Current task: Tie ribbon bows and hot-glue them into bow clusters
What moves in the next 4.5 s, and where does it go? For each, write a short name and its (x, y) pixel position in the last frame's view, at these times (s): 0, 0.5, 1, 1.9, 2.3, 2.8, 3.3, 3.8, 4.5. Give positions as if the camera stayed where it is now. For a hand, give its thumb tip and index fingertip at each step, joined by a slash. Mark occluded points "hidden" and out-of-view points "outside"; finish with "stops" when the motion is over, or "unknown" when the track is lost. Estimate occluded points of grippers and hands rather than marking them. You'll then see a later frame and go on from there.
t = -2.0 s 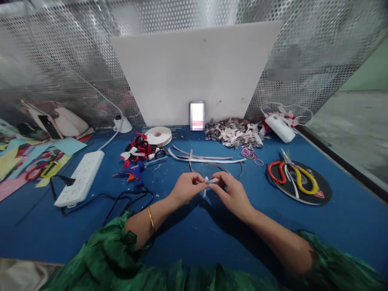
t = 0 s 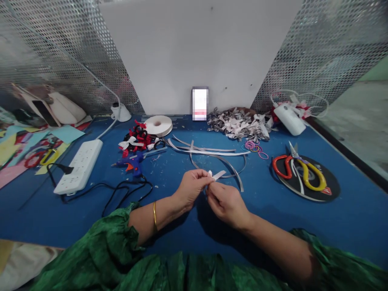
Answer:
small white ribbon bow: (213, 177) (212, 177) (208, 174) (213, 176) (212, 182) (210, 185) (214, 179) (214, 177) (213, 182)
left hand: (217, 179)/(211, 182) (218, 179)/(210, 182) (209, 169)/(209, 169) (215, 178)/(211, 181) (210, 185)/(209, 185) (209, 187)/(208, 187) (213, 176)/(212, 171) (211, 178)/(212, 172) (214, 183)/(215, 178)
right hand: (211, 193)/(214, 201) (220, 171)/(221, 166) (214, 175)/(216, 182) (214, 177)/(214, 177) (213, 178)/(215, 182) (210, 191)/(218, 193) (215, 175)/(222, 184) (212, 177)/(218, 181) (212, 183)/(219, 182)

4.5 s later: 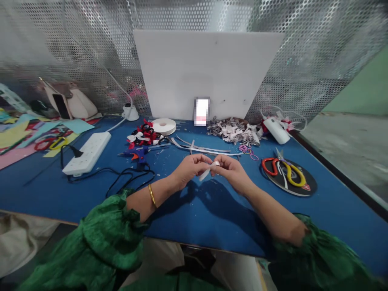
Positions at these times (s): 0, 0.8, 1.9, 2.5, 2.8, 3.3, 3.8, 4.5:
small white ribbon bow: (210, 167) (208, 171) (207, 171) (206, 171) (204, 171) (181, 150) (204, 170) (207, 168)
left hand: (211, 168)/(212, 166) (207, 174)/(207, 175) (209, 166)/(207, 166) (213, 173)/(204, 174) (212, 173)/(202, 176) (193, 152)/(186, 154) (209, 167)/(203, 171) (209, 170)/(202, 173)
right hand: (210, 167)/(216, 169) (207, 168)/(210, 175) (207, 173)/(213, 172) (205, 173)/(207, 171) (204, 173)/(212, 182) (214, 166)/(218, 174) (201, 173)/(206, 181) (204, 175)/(214, 184)

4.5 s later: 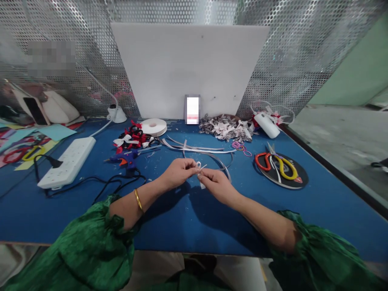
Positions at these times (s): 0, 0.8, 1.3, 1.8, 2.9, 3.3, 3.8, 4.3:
small white ribbon bow: (200, 170) (197, 172) (199, 175) (200, 176) (200, 174) (199, 172) (198, 176) (199, 179)
left hand: (203, 171)/(196, 175) (203, 172)/(196, 175) (203, 175)/(196, 179) (202, 184)/(198, 183) (201, 171)/(200, 165) (200, 169)/(200, 166) (201, 170)/(201, 167) (206, 174)/(202, 171)
right hand: (197, 177)/(208, 185) (200, 178)/(203, 185) (200, 173)/(201, 171) (201, 180)/(206, 184) (198, 175)/(200, 175) (200, 171)/(199, 171) (195, 177)/(201, 176) (197, 182)/(204, 180)

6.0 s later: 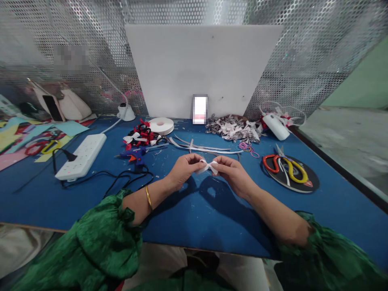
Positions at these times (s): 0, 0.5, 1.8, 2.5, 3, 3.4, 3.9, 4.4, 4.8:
small white ribbon bow: (209, 166) (209, 165) (201, 160) (202, 158) (196, 152) stops
scissors with red and yellow handles: (283, 162) (283, 162) (279, 163) (289, 137) (225, 167) (215, 174) (216, 172) (217, 173) (231, 165)
left hand: (209, 165)/(205, 165) (208, 163)/(205, 163) (204, 158)/(204, 158) (205, 157)/(204, 156) (198, 150)/(197, 151) (199, 153)/(198, 154) (199, 153)/(199, 155) (199, 151)/(198, 153) (199, 151)/(198, 151)
right hand: (213, 164)/(214, 167) (214, 164)/(215, 166) (278, 161)/(288, 167) (287, 139)/(285, 126) (216, 173)/(218, 157) (212, 179)/(213, 168) (212, 178)/(211, 169) (211, 176)/(211, 170) (219, 162)/(219, 158)

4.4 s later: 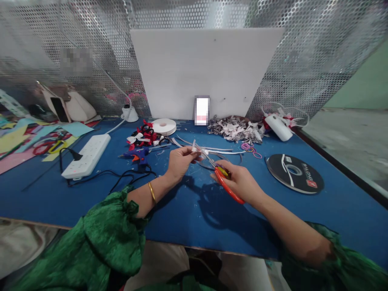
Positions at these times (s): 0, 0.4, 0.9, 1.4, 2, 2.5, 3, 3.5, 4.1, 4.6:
small white ribbon bow: (200, 152) (200, 152) (196, 151) (193, 151) (195, 151) (199, 152) (200, 151) (199, 151) (200, 152) (212, 168)
scissors with red and yellow handles: (219, 171) (234, 163) (220, 171) (219, 173) (222, 171) (224, 170) (229, 166) (227, 166) (227, 165) (230, 163)
left hand: (202, 151)/(201, 153) (201, 150)/(200, 151) (200, 150)/(193, 150) (196, 152)/(194, 152) (196, 151)/(194, 152) (197, 152)/(195, 153) (199, 150)/(201, 151) (198, 149)/(197, 152) (198, 149)/(198, 151) (212, 167)/(211, 167)
right hand: (213, 176)/(213, 170) (221, 162)/(221, 158) (213, 178)/(214, 168) (213, 179)/(214, 167) (217, 175)/(218, 163) (217, 172)/(218, 164) (218, 168)/(219, 160) (218, 170)/(219, 161) (217, 168)/(219, 159) (220, 168)/(223, 157)

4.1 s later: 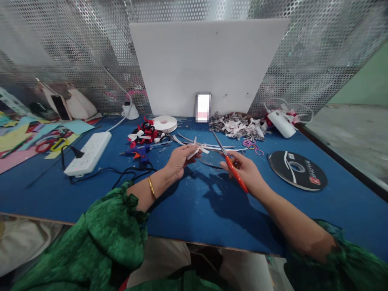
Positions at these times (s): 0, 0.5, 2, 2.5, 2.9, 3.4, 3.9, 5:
small white ribbon bow: (201, 150) (213, 165) (208, 162) (206, 161) (207, 162) (212, 167) (215, 169) hidden
scissors with red and yellow handles: (229, 162) (232, 160) (244, 155) (291, 158) (290, 163) (297, 168) stops
long white ribbon strip: (210, 149) (210, 149) (210, 149) (210, 149) (210, 149) (210, 149) (210, 149) (197, 148)
left hand: (200, 146)/(199, 148) (213, 164)/(212, 164) (213, 160)/(210, 167) (209, 160)/(208, 164) (209, 161)/(208, 165) (213, 166)/(211, 170) (207, 158)/(206, 155) (184, 142)/(185, 147)
right hand: (218, 165)/(220, 157) (221, 165)/(225, 154) (233, 152)/(235, 144) (290, 158)/(294, 159) (288, 164)/(293, 166) (228, 159)/(227, 154) (218, 172)/(218, 174) (204, 156)/(202, 153)

